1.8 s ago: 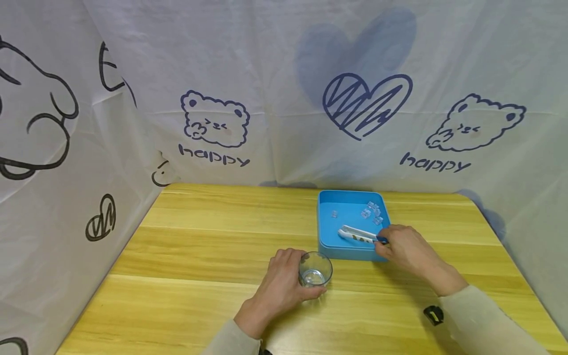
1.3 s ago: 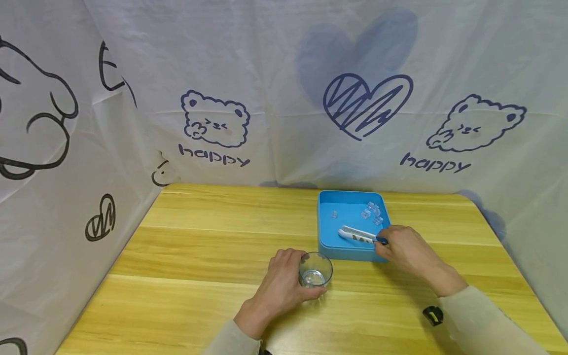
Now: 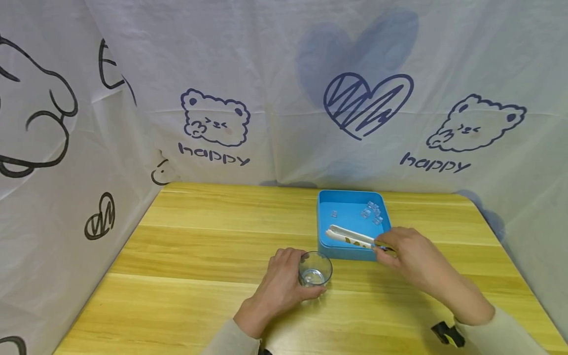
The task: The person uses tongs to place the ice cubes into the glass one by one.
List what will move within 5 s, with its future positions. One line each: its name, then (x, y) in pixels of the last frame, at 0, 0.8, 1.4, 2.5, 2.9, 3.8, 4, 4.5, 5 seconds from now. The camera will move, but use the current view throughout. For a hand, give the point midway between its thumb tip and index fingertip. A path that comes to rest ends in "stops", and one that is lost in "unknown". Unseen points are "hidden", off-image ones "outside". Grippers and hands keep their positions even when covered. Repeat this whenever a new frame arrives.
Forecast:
white tongs with yellow pattern: (355, 238) (343, 266) (343, 267) (344, 267) (353, 243) (368, 210) (366, 211) (357, 214) (352, 215)
clear ice cube: (331, 231) (317, 261) (318, 262) hidden hidden hidden hidden hidden hidden
right hand: (367, 246) (356, 271) (356, 272) (358, 271) (366, 252) (377, 223) (375, 223) (369, 225) (362, 224)

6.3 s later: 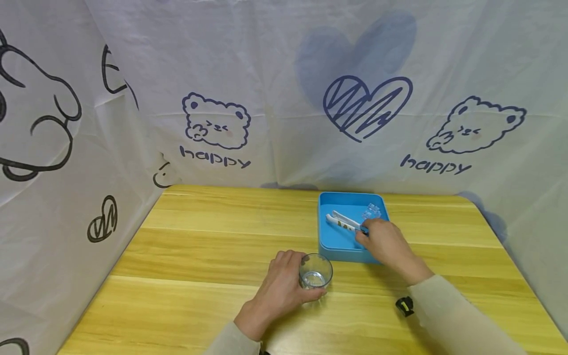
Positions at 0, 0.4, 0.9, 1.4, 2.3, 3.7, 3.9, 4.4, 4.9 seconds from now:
white tongs with yellow pattern: (346, 223) (346, 223) (346, 224) (347, 224) (349, 226) (358, 229) (357, 233) (347, 255) (340, 270)
clear ice cube: (333, 216) (333, 216) (333, 217) (333, 217) (334, 219) (340, 220) (338, 222) (323, 245) (315, 260)
right hand: (356, 233) (356, 233) (356, 234) (356, 234) (358, 236) (370, 244) (368, 244) (359, 266) (352, 278)

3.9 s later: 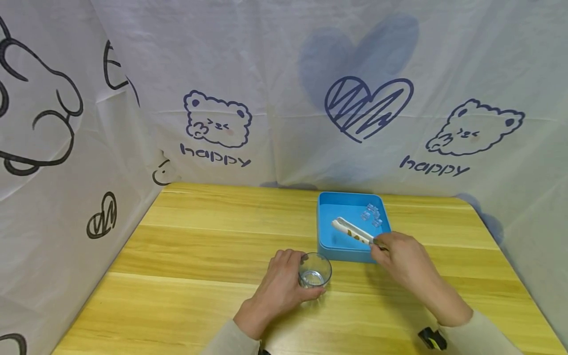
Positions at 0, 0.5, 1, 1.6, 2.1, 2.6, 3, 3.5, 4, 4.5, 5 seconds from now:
white tongs with yellow pattern: (357, 233) (346, 255) (339, 269) (340, 269) (339, 269) (339, 268) (353, 249) (369, 231) (381, 225) (385, 232) (379, 241)
clear ice cube: (337, 222) (323, 244) (315, 259) (315, 259) (314, 259) hidden hidden hidden hidden hidden hidden
right hand: (368, 244) (359, 265) (351, 278) (351, 278) (352, 278) (352, 277) (365, 261) (379, 240) (393, 239) (394, 248) (385, 252)

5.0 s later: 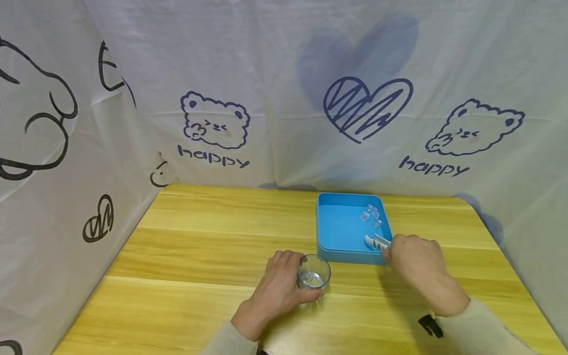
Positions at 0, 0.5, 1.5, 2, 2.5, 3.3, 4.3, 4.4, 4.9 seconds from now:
white tongs with yellow pattern: (379, 243) (373, 240) (373, 243) (371, 242) (370, 237) (364, 235) (353, 244) (349, 249) (338, 270)
clear ice cube: (372, 240) (363, 238) (362, 238) (358, 235) (356, 230) (348, 225) (331, 231) (327, 235) (313, 259)
right hand: (385, 253) (383, 252) (383, 254) (383, 252) (383, 250) (377, 249) (366, 257) (362, 261) (352, 280)

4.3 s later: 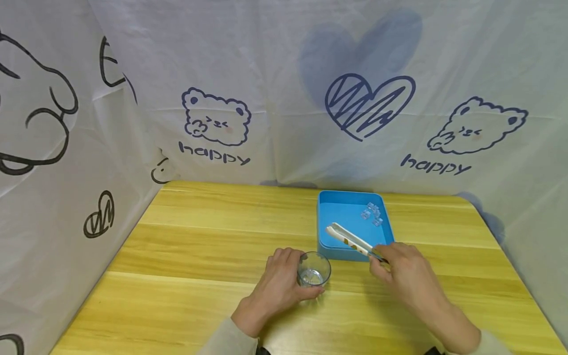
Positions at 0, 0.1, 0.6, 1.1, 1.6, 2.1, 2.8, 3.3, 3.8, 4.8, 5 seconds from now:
white tongs with yellow pattern: (353, 242) (349, 247) (339, 268) (337, 272) (337, 272) (337, 272) (342, 264) (377, 233) (385, 242) (375, 242) (376, 244)
clear ice cube: (332, 229) (328, 233) (314, 257) (313, 261) (312, 261) hidden hidden hidden hidden hidden hidden
clear ice cube: hidden (379, 246) (379, 246) (379, 246) (379, 246) (379, 246) (379, 246) (379, 246) (379, 246) (362, 242) (362, 243)
right hand: (366, 255) (363, 259) (353, 278) (349, 282) (349, 282) (349, 282) (354, 275) (387, 249) (395, 253) (385, 248) (384, 247)

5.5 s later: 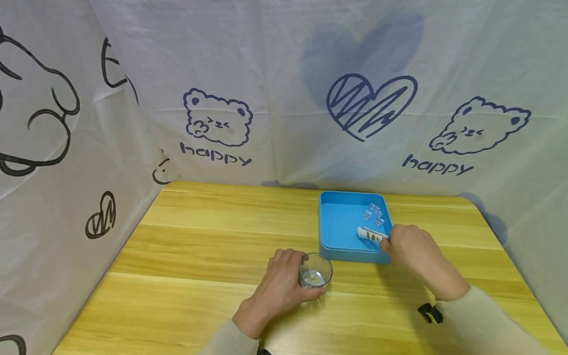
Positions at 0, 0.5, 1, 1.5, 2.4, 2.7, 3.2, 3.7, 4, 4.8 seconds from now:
white tongs with yellow pattern: (374, 236) (372, 226) (374, 231) (377, 233) (376, 236) (376, 236) (372, 235) (359, 244) (348, 257) (339, 272)
clear ice cube: (361, 235) (361, 231) (361, 231) (361, 231) (361, 230) (361, 229) (355, 227) (338, 233) (325, 248) (316, 264)
right hand: (382, 244) (384, 238) (385, 241) (390, 245) (389, 248) (389, 248) (387, 248) (374, 256) (363, 269) (353, 281)

